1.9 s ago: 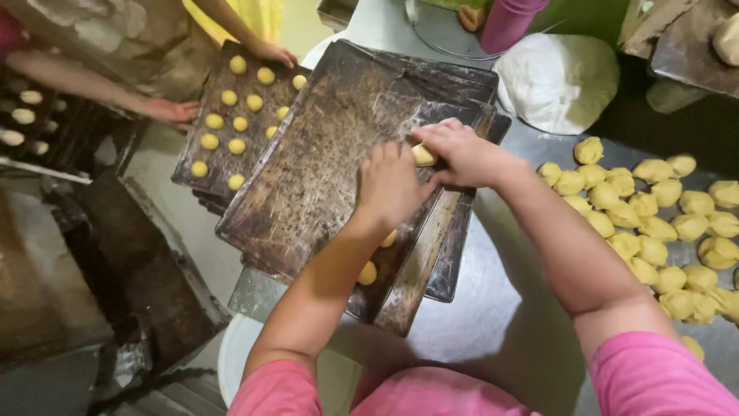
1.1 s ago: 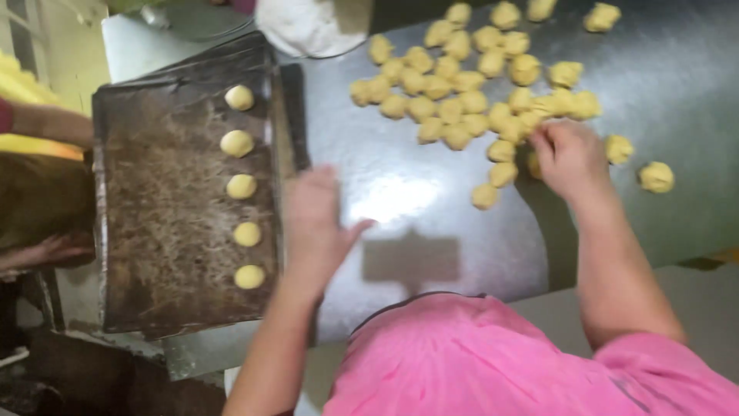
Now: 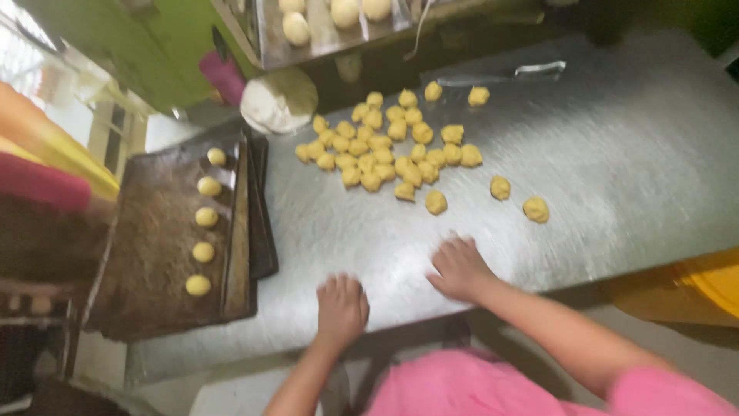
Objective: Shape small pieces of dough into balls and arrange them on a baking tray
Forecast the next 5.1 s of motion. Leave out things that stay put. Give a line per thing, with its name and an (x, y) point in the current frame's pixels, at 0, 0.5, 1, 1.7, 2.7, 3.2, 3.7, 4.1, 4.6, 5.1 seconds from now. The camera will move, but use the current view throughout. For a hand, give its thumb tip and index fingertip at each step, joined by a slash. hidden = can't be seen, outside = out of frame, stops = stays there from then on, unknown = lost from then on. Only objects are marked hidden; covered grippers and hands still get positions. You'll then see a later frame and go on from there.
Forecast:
left hand: (360, 294)/(355, 294) (340, 316)/(333, 316) (347, 285)/(336, 282) (330, 303)/(327, 307) (320, 264)/(317, 273) (326, 266)/(326, 275) (336, 248)/(329, 255) (334, 244)/(330, 254) (355, 253)/(348, 262) (364, 282)/(361, 268)
right hand: (428, 276)/(439, 263) (447, 304)/(452, 301) (403, 256)/(411, 259) (419, 282)/(425, 284) (369, 237)/(386, 235) (368, 244)/(377, 245) (351, 230)/(370, 235) (356, 228)/(367, 234) (359, 239)/(373, 236) (369, 253)/(361, 233)

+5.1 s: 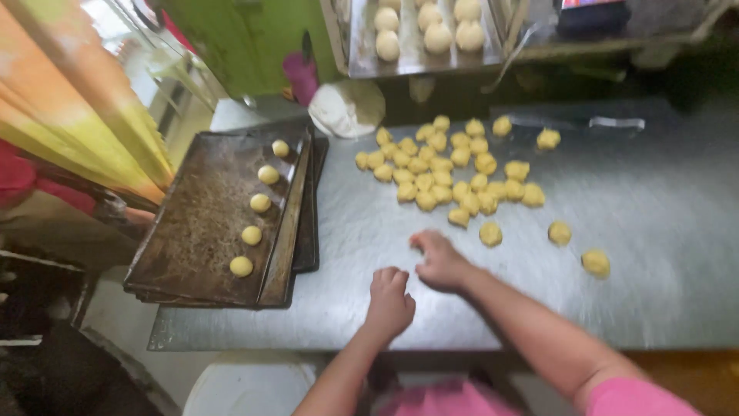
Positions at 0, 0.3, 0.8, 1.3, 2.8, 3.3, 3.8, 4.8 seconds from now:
left hand: (407, 295)/(407, 281) (419, 280)/(424, 247) (502, 244)/(507, 238) (375, 272)/(364, 277) (367, 294)/(359, 298) (367, 300)/(364, 307) (350, 293)/(351, 287) (366, 261)/(365, 264)
right hand: (419, 268)/(414, 246) (423, 277)/(432, 266) (592, 269)/(597, 254) unknown

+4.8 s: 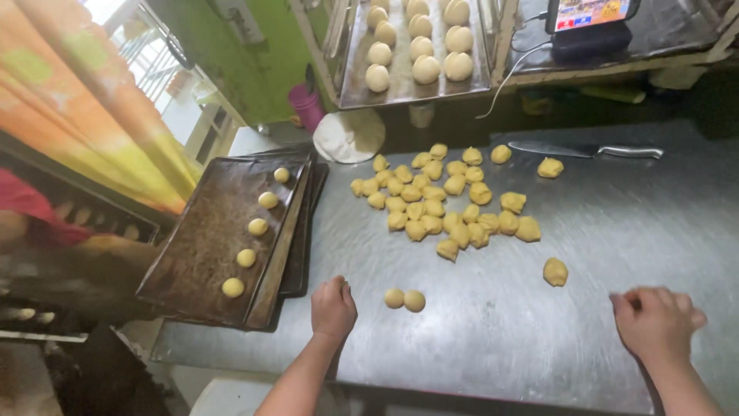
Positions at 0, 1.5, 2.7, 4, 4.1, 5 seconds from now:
yellow dough piece: (415, 300) (415, 300) hidden (227, 182) (229, 184) (238, 197)
yellow dough piece: hidden (353, 290) hidden (197, 281) stops
yellow dough piece: hidden (588, 263) (212, 256) (210, 250) stops
yellow dough piece: (447, 250) (447, 250) (447, 250) (447, 250) (447, 250) (395, 299)
left hand: (345, 286)/(344, 289) (356, 291)/(357, 285) (220, 269)/(203, 258) (246, 205)/(229, 182) (243, 183)/(243, 174) (393, 306)/(395, 305)
right hand: (616, 292)/(625, 303) (577, 271)/(591, 249) (221, 261)/(202, 247) (401, 246)/(403, 240) (465, 272)/(468, 268) (583, 333)/(577, 307)

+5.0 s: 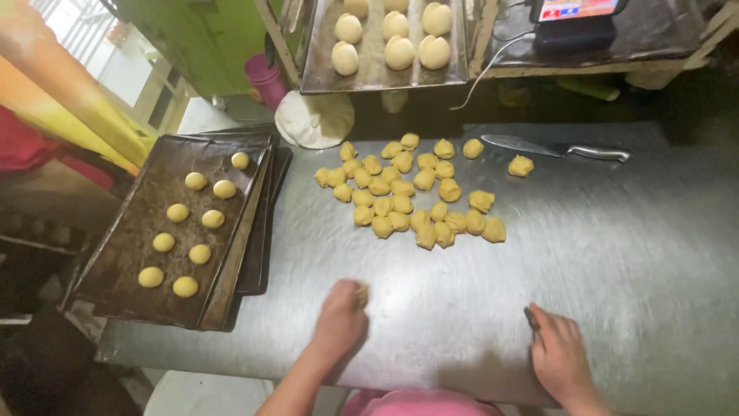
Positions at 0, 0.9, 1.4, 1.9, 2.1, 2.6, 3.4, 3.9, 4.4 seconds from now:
left hand: (359, 305)/(361, 304) (349, 331)/(341, 328) (346, 342)/(341, 339) (325, 327)/(325, 330) (338, 282)/(325, 281) (336, 268)/(326, 273) (322, 285)/(314, 301) (314, 289)/(306, 300) (321, 261)/(315, 272)
right hand: (538, 329)/(535, 304) (537, 313)/(550, 317) unknown

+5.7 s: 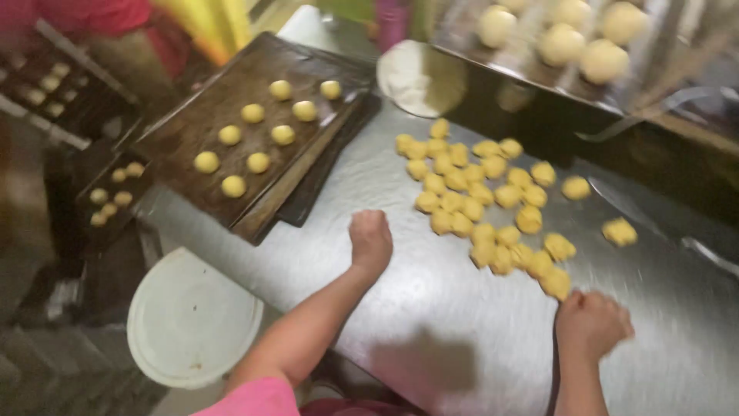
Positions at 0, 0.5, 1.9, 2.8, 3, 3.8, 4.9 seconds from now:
yellow dough piece: hidden (511, 223) (165, 135) stops
yellow dough piece: hidden (323, 194) (297, 75) stops
yellow dough piece: (483, 253) (483, 253) (488, 275) hidden hidden hidden hidden
left hand: (383, 221)/(383, 226) (296, 191)/(291, 172) (454, 240)/(453, 230) (366, 262)/(354, 266) (387, 242)/(375, 242) (345, 277)/(331, 269) (376, 246)/(367, 241)
right hand: (580, 294)/(587, 303) (534, 232)/(555, 228) (486, 275)/(496, 274) (532, 403)/(544, 412) (563, 362)/(567, 374) (554, 402)/(565, 402) (558, 355)/(561, 363)

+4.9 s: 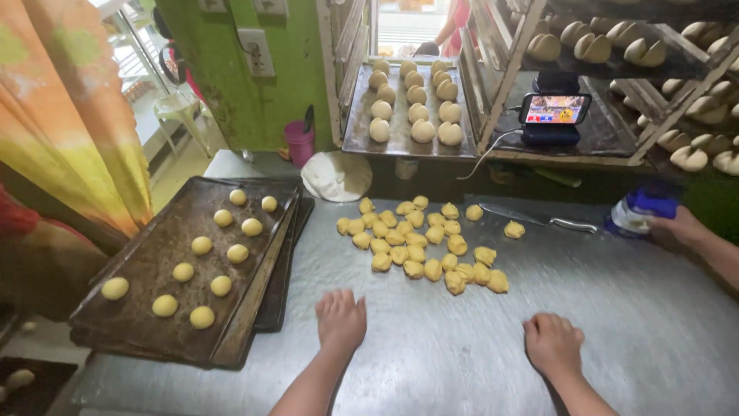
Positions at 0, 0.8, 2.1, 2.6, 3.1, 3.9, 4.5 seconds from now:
yellow dough piece: hidden hidden hidden hidden hidden (194, 207) (159, 205)
left hand: (362, 299)/(351, 301) (358, 313)/(349, 326) (357, 295)/(359, 300) (359, 295)/(357, 299) (373, 278)/(366, 281) (164, 248)/(156, 234) (294, 235)/(289, 205)
right hand: (528, 323)/(534, 330) (533, 329)/(539, 350) (510, 301)/(523, 328) (509, 298)/(518, 314) (508, 291)/(512, 294) (214, 221)/(208, 206) (359, 257)/(378, 245)

